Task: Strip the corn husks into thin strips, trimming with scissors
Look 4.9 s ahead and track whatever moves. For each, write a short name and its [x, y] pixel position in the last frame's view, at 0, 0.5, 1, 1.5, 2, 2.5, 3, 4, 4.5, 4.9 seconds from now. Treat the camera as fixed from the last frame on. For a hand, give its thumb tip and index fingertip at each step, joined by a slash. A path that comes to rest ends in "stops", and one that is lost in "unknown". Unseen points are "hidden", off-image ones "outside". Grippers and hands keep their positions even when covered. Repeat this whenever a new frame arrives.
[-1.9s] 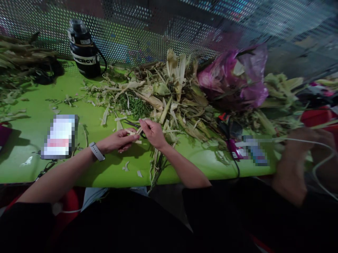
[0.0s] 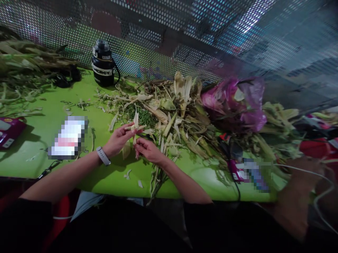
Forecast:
knotted corn husk strips: [136, 129] [136, 129] [137, 139] [138, 139] [139, 136] [138, 137] [137, 138] [140, 143] [142, 150] [142, 156]
left hand: [138, 131]/[138, 125] [135, 127]/[131, 137] [140, 140]/[138, 147] [140, 140]/[133, 149] [135, 134]/[131, 142] [143, 145]/[142, 140] [142, 144]/[138, 141] [145, 147]/[145, 149] [146, 152]/[144, 157] unknown
right hand: [134, 145]/[136, 149] [140, 142]/[140, 143] [140, 143]/[135, 134] [139, 142]/[138, 136] [145, 134]/[145, 140] [142, 138]/[143, 143] [143, 137]/[147, 143] [142, 137]/[145, 146] [144, 140]/[150, 149] [139, 143]/[146, 151]

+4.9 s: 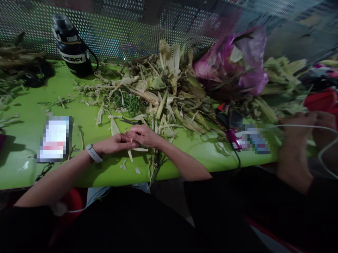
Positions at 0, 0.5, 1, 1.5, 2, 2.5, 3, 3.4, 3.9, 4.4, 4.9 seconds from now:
knotted corn husk strips: [132, 146] [134, 138] [134, 137] [134, 132] [128, 125] [135, 135] [129, 123] [129, 120] [129, 120] [128, 124] [133, 133]
right hand: [126, 134]/[137, 140] [136, 119]/[138, 134] [132, 125]/[141, 133] [138, 115]/[142, 127] [133, 124]/[139, 130] [132, 123]/[140, 133] [150, 105]/[143, 120] [130, 125]/[130, 122] [132, 126]/[131, 120] [134, 129]/[134, 130] [130, 127]/[129, 129]

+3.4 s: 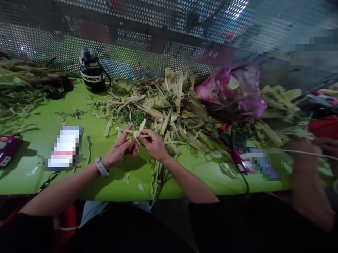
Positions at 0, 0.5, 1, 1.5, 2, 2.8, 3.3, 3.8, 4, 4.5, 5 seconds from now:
knotted corn husk strips: [137, 134] [137, 134] [136, 137] [140, 147] [134, 139] [132, 138] [138, 141] [140, 144] [139, 141] [135, 137] [137, 136]
left hand: [134, 139]/[133, 126] [137, 142]/[140, 133] [137, 140]/[141, 137] [142, 152]/[143, 156] [137, 144]/[138, 139] [132, 136]/[134, 142] [137, 142]/[140, 143] [140, 148]/[141, 144] [139, 148]/[140, 140] [135, 143]/[131, 130] [134, 139]/[137, 135]
right hand: [137, 138]/[137, 135] [140, 139]/[138, 134] [142, 143]/[141, 144] [138, 141]/[136, 142] [140, 143]/[142, 148] [139, 139]/[140, 150] [143, 135]/[147, 143] [141, 135]/[144, 139] [143, 135]/[143, 138] stops

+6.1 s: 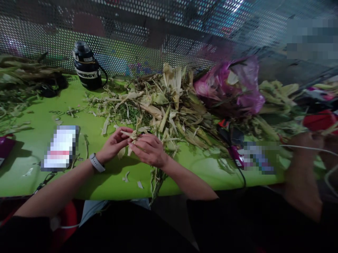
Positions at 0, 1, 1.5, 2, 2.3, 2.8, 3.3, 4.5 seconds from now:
knotted corn husk strips: [133, 136] [137, 145] [140, 145] [140, 144] [141, 144] [131, 134] [135, 136] hidden
broad tapered corn husk leaf: [120, 138] [120, 138] [120, 138] [120, 138] [120, 138] hidden hidden [131, 130]
left hand: [132, 142]/[133, 133] [140, 150]/[142, 135] [141, 150]/[140, 155] [141, 148]/[138, 156] [141, 148]/[136, 156] [132, 135]/[134, 142] [137, 142]/[138, 149] [132, 137]/[125, 133]
right hand: [135, 149]/[127, 148] [140, 135]/[141, 141] [142, 133]/[150, 141] [143, 132]/[148, 139] [141, 130]/[144, 137] [145, 127]/[140, 131] [138, 135]/[138, 140] [134, 138]/[135, 138]

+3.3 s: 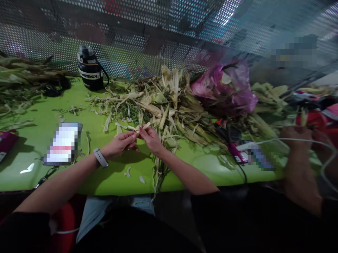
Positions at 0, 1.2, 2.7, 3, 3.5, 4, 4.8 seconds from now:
left hand: [139, 135]/[139, 142] [134, 130]/[127, 127] [137, 134]/[134, 136] [136, 135]/[134, 136] [134, 136]/[133, 138] [136, 136]/[137, 134] [131, 126]/[128, 118]
right hand: [139, 128]/[140, 135] [136, 132]/[137, 133] [135, 135]/[140, 134] [136, 135]/[139, 136] [137, 136]/[140, 137] [143, 129]/[145, 131] [137, 132]/[139, 133]

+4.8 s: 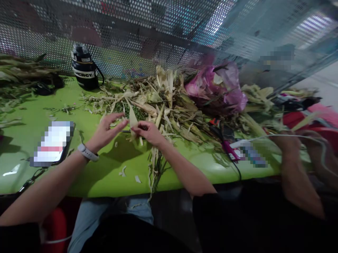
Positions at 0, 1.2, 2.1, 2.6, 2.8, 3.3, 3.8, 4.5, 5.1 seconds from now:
broad tapered corn husk leaf: [133, 122] [97, 104] [107, 112] [109, 117] [110, 115] [117, 111] [121, 116] [123, 119] [121, 114]
black-handled scissors: hidden [139, 133] [132, 128] [135, 128] [137, 128] [138, 128] [145, 122] [143, 123] [136, 132]
left hand: [126, 123]/[123, 116] [108, 107]/[104, 106] [113, 113]/[114, 112] [121, 118]/[120, 117] [119, 117]/[117, 117] [114, 120]/[119, 123] [118, 121]/[120, 129] [120, 123]/[121, 132] [123, 121]/[125, 126]
right hand: [132, 129]/[134, 131] [144, 139]/[145, 135] [132, 133]/[134, 136] [128, 131]/[135, 133] [130, 128]/[138, 131] [138, 130]/[139, 134] [142, 129]/[146, 127] [141, 129]/[144, 128] [138, 137]/[141, 134]

